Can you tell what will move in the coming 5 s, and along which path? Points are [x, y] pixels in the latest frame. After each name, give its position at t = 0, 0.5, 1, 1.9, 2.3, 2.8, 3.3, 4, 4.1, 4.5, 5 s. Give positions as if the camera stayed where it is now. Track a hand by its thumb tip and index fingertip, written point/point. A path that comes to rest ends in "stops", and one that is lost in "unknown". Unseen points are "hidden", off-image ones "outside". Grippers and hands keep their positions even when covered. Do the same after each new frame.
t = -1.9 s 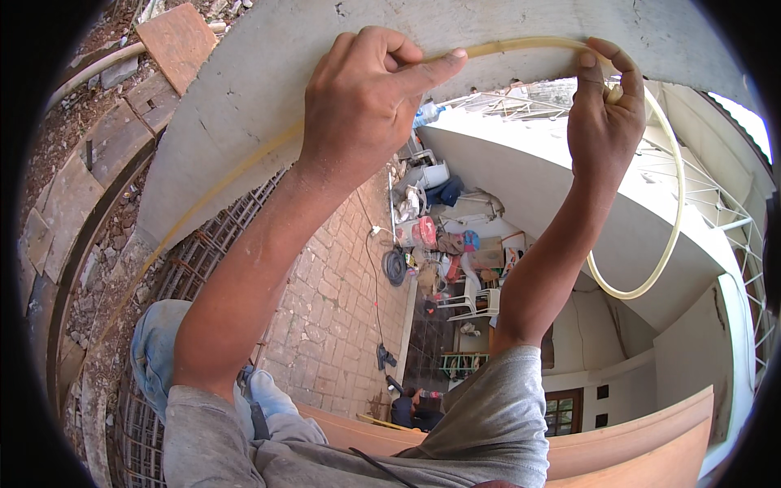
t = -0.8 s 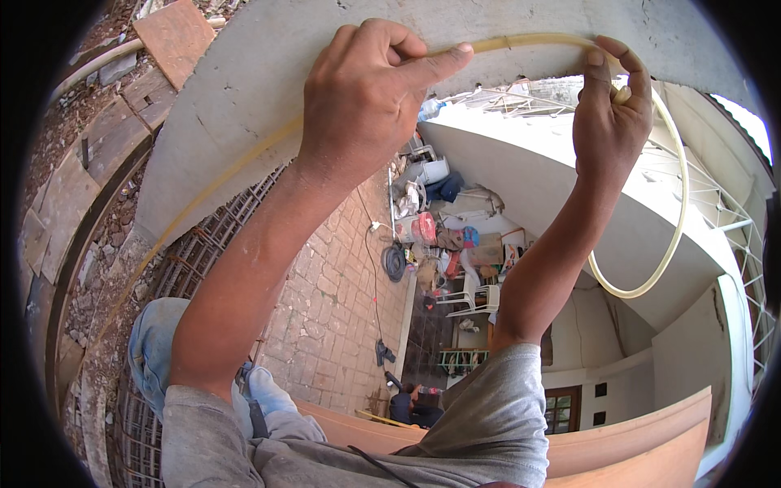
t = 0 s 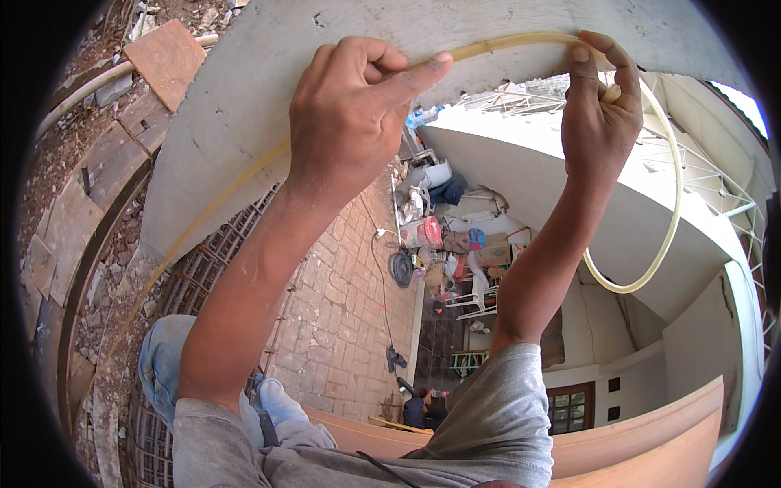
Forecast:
translucent yellow water-level hose: [492, 45] [485, 47] [482, 48] [482, 46] [482, 46] [482, 46] [484, 43] [480, 46] [486, 45] [504, 48] [409, 3]
left hand: [393, 83]/[450, 63] [397, 95]/[448, 67] [388, 96]/[446, 66] [385, 93]/[451, 65] [390, 92]/[452, 64] [391, 92]/[452, 64] [377, 88]/[446, 62] [380, 94]/[442, 67] [383, 91]/[444, 65] [384, 87]/[438, 61] [325, 35]/outside
right hand: [575, 45]/[581, 38] [572, 48]/[575, 36] [567, 51]/[569, 38] [566, 49]/[566, 34] [564, 48]/[565, 36] [562, 48]/[564, 35] [558, 51]/[560, 35] [611, 82]/[558, 35] [629, 109]/[581, 44] [677, 230]/[653, 134] [624, 286]/[625, 257]

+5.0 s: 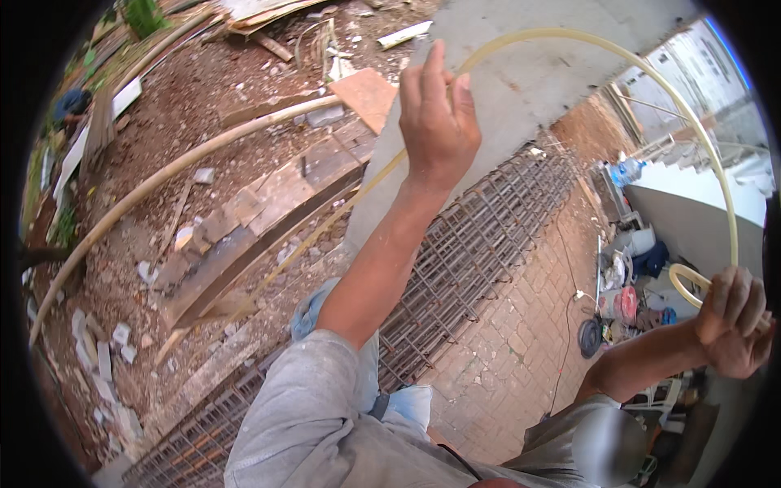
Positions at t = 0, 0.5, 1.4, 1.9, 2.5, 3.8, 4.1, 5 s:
translucent yellow water-level hose: [488, 48] [516, 155] [393, 456] [85, 439] hidden hidden hidden hidden
left hand: [463, 80]/[443, 45] [526, 273]/[401, 297] [372, 478]/[358, 479] outside outside [247, 467]/[250, 460] [188, 450]/[193, 446] unknown

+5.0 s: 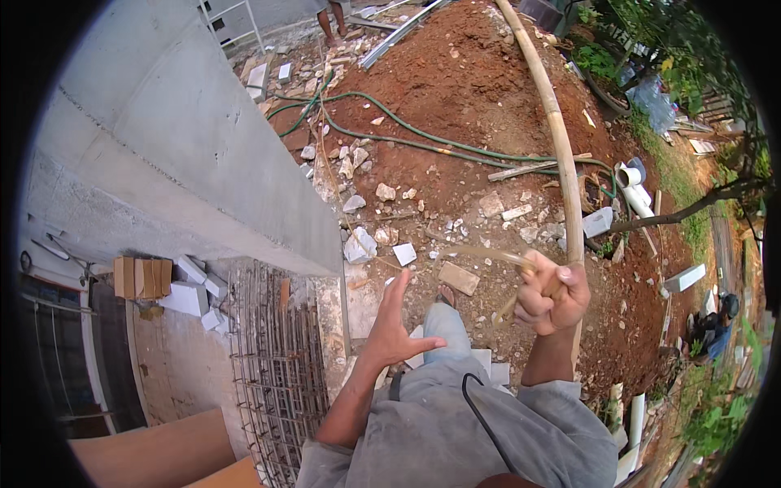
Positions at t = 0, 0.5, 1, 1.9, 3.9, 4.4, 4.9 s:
translucent yellow water-level hose: [494, 255] hidden hidden [245, 11] [203, 123] [172, 150] [223, 120]
left hand: [430, 335]/[394, 277] [183, 167]/[155, 178] [183, 188]/[158, 203] [183, 186]/[162, 229] [250, 99]/[252, 110] [239, 120]/[245, 130] [239, 111]/[246, 130]

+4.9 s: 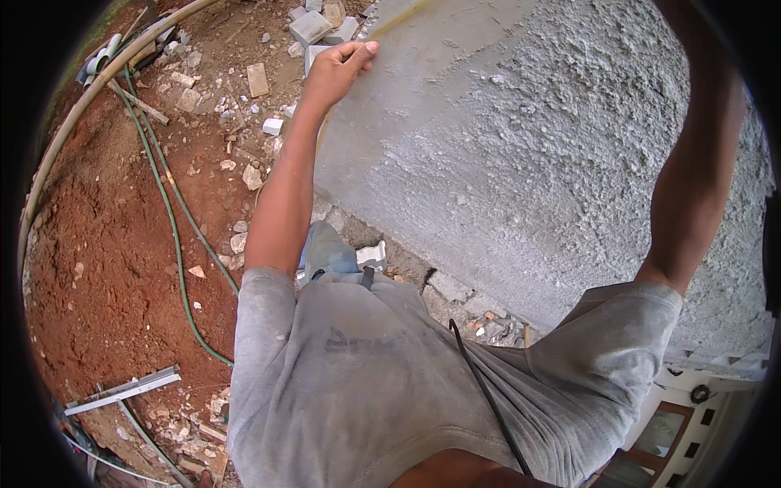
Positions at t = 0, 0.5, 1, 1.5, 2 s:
translucent yellow water-level hose: [403, 16] [407, 6] outside outside outside
left hand: [375, 45]/[372, 58] [381, 46]/[379, 58] [383, 56]/[378, 48] [390, 31]/[385, 19] outside

